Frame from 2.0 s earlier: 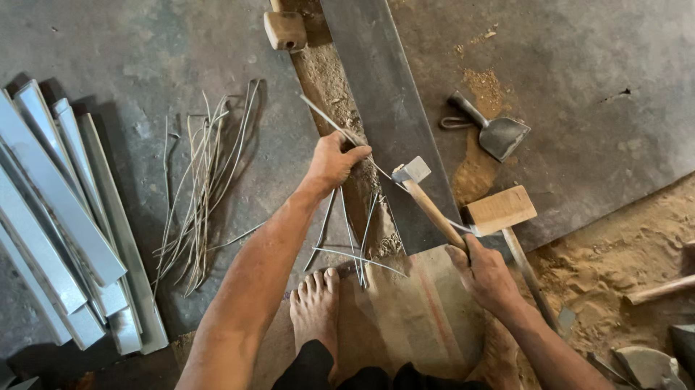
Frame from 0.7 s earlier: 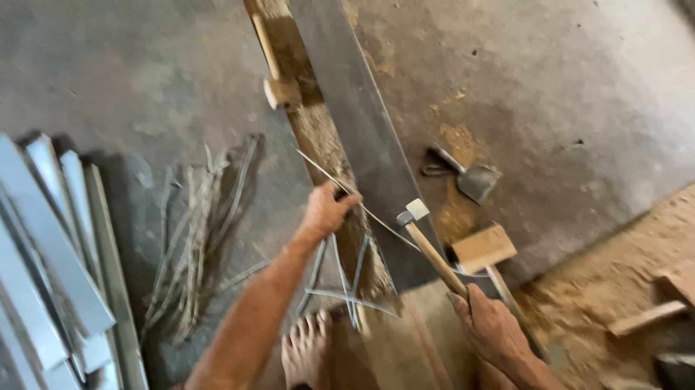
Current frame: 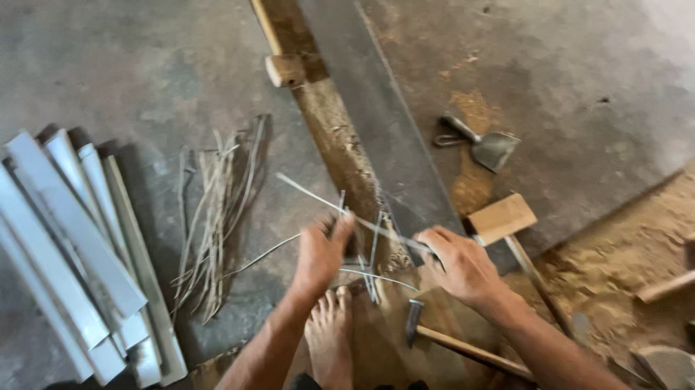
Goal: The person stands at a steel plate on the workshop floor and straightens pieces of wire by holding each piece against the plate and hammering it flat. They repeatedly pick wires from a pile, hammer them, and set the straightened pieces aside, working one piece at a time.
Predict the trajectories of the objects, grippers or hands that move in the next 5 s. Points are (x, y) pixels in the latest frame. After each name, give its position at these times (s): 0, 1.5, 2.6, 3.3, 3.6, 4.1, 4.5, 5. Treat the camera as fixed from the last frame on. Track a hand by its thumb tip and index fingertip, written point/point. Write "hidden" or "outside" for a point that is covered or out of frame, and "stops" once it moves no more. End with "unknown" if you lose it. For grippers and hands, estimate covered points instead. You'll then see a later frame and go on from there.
steel hammer with wooden handle: (462, 348) (455, 333) (514, 206) (438, 221) (586, 273) (475, 247) (441, 222) (440, 320)
thin metal wire: (364, 222) (268, 262) stops
thin metal wire: hidden (195, 234) (365, 187) (386, 192) (391, 194) (391, 187) (392, 189) (399, 215)
left hand: (365, 228)/(358, 238) (198, 230)/(197, 225) (318, 152)/(325, 151) (355, 159)/(355, 159) (355, 159)/(355, 158) (354, 160)/(354, 158) (358, 159)/(358, 159) (357, 195)/(361, 193)
right hand: (421, 250)/(416, 233) (460, 332)/(465, 317) (515, 250)/(522, 252) (460, 251)/(467, 252) (483, 255)/(485, 254) (500, 284)/(503, 281) (463, 254)/(474, 255) (443, 274)/(450, 249)

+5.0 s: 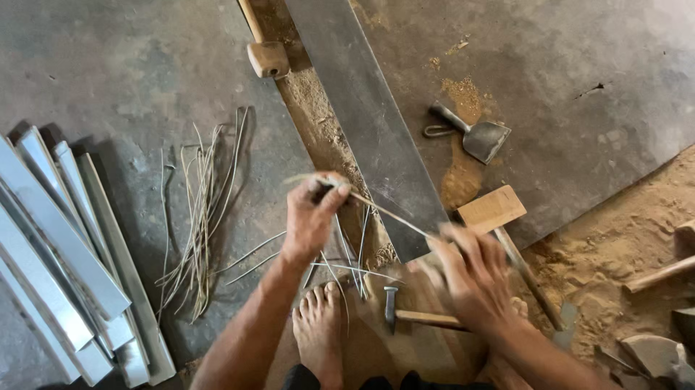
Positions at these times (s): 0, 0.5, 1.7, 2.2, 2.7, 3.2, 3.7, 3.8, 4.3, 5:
steel hammer with wooden handle: (431, 320) (431, 320) (431, 320) (431, 320) (491, 304) (540, 265) (464, 222) (442, 223) (428, 217) (454, 276)
thin metal wire: (386, 212) (370, 265) (283, 238) hidden hidden hidden hidden hidden hidden hidden
thin metal wire: hidden hidden hidden hidden (149, 227) (359, 183) (380, 190) (378, 189) (382, 189) (384, 187)
left hand: (342, 192)/(346, 190) (341, 281)/(336, 274) (267, 257)/(268, 253) (203, 231)/(198, 228) (143, 236)/(139, 232) (314, 184)/(313, 183) (358, 179)/(339, 165) (359, 179)/(339, 163) (362, 180)/(344, 164) (363, 175)/(342, 161)
right hand: (430, 271)/(438, 247) (397, 269)/(388, 258) (360, 253)/(363, 235) (464, 310)/(463, 293) (466, 339)/(464, 324) (450, 273)/(450, 255) (479, 258)/(485, 252) (461, 256)/(470, 255) (449, 240)/(456, 234) (474, 317)/(480, 307)

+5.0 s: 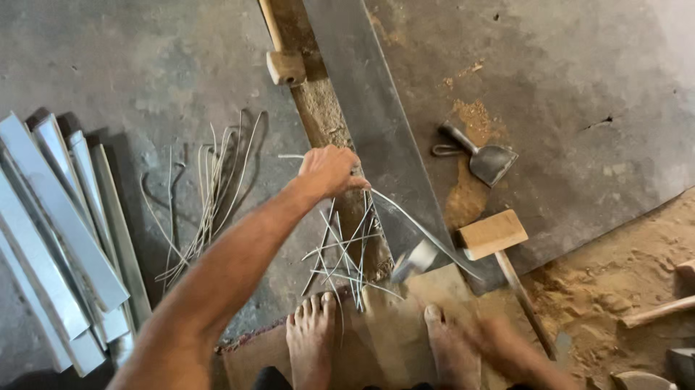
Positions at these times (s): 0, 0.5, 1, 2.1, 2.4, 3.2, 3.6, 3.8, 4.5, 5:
steel hammer with wooden handle: (451, 295) (423, 337) (423, 337) (436, 334) (530, 262) (445, 239) (499, 225) (445, 233) (434, 214) (386, 222)
thin metal wire: (389, 200) (410, 233) (302, 225) (287, 255) stops
thin metal wire: (162, 227) hidden hidden (214, 205) (285, 151) (388, 198) (393, 200) (386, 193) (394, 254) (269, 274)
left hand: (369, 187)/(349, 172) (391, 232)/(373, 234) (307, 236)/(303, 246) (196, 191)/(198, 188) (264, 131)/(256, 118) (365, 178)/(357, 175) (366, 178)/(357, 173) (367, 174)/(357, 170) (373, 264)/(368, 245) (344, 277)/(344, 274)
right hand: (468, 337)/(475, 327) (450, 253)/(448, 251) (396, 273)/(397, 276) (396, 288)/(400, 288) (468, 263)/(476, 264) (465, 271)/(468, 266) (490, 259)/(492, 269) (463, 265)/(472, 261) (440, 267)/(458, 265) (407, 269)/(422, 266)

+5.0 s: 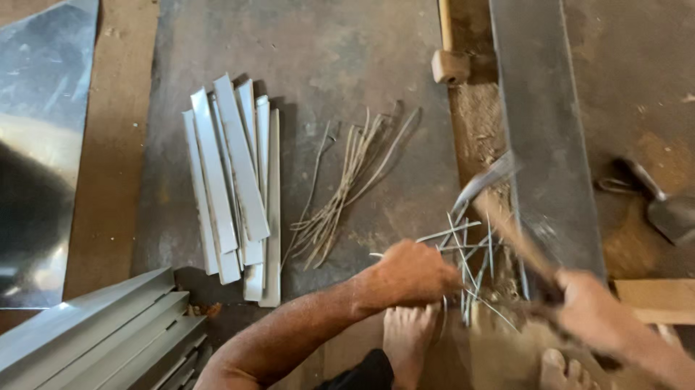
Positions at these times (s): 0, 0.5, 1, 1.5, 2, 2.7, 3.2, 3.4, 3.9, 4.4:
steel hammer with wooden handle: (519, 244) (566, 242) (581, 263) (616, 278) (620, 291) (643, 296) (546, 365) outside (519, 386) (519, 386)
thin metal wire: (382, 256) (427, 238) (427, 238) (427, 238) hidden hidden hidden hidden hidden hidden
thin metal wire: hidden hidden (339, 194) (289, 164) (496, 235) (517, 226) (524, 223) (548, 240) (595, 251) (405, 257)
left hand: (453, 284)/(450, 282) (345, 208)/(338, 203) (336, 208)/(334, 208) (292, 179)/(295, 176) (473, 223)/(469, 221) (502, 224)/(484, 198) (506, 220)/(488, 199) (515, 244)/(501, 222) (535, 254)/(517, 268) (417, 240)/(408, 243)
right hand: (525, 302)/(544, 305) (533, 287)/(539, 280) (545, 308)/(555, 309) (584, 322)/(602, 338) (649, 340)/(654, 335) (609, 338)/(623, 337) outside outside (583, 287)/(561, 288) (526, 277)/(515, 268)

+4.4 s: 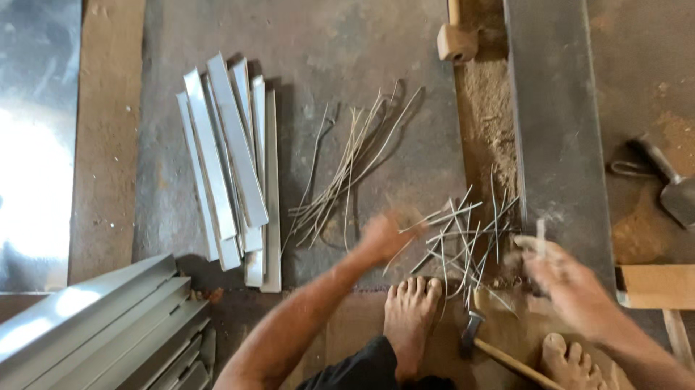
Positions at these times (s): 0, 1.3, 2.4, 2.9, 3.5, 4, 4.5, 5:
steel hammer with wooden handle: (516, 365) (691, 381) outside (579, 334) outside (523, 353) (541, 365) (541, 365)
thin metal wire: hidden (367, 146) (513, 200) (513, 201) (507, 203) (515, 205) (535, 240) (537, 263)
left hand: (419, 225)/(410, 227) (373, 126)/(377, 140) (500, 181)/(495, 178) (497, 180)/(494, 177) (495, 183)/(491, 180) (501, 182)/(497, 178) (532, 280)/(528, 266) (512, 267)/(507, 287)
right hand: (530, 262)/(518, 253) (650, 374)/(633, 356) outside (598, 380)/(607, 362) (669, 322)/(670, 312) (559, 389)/(568, 377) (586, 303)/(588, 286) (567, 290)/(544, 296)

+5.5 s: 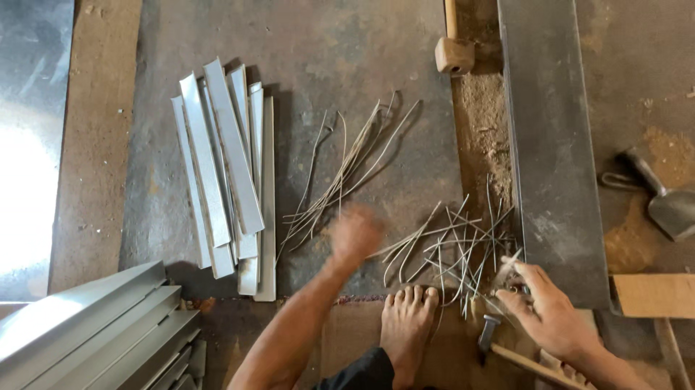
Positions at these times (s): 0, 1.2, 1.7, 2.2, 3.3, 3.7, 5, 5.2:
steel hammer with wooden handle: (532, 366) (689, 306) (657, 310) (576, 275) (569, 338) (569, 258) outside outside
thin metal wire: hidden (361, 156) (505, 208) (505, 211) (513, 218) (506, 207) (521, 304) (520, 265)
left hand: (379, 220)/(371, 216) (342, 140)/(345, 136) (505, 188)/(499, 185) (494, 191)/(489, 187) (491, 194)/(490, 190) (490, 193)/(489, 189) (503, 301)/(498, 286) (506, 278)/(504, 281)
right hand: (513, 287)/(507, 264) (584, 297)/(584, 284) (657, 360)/(660, 366) (593, 318)/(603, 325) (585, 379)/(597, 376) (574, 313)/(587, 313) (583, 341)/(559, 318) (545, 297)/(531, 290)

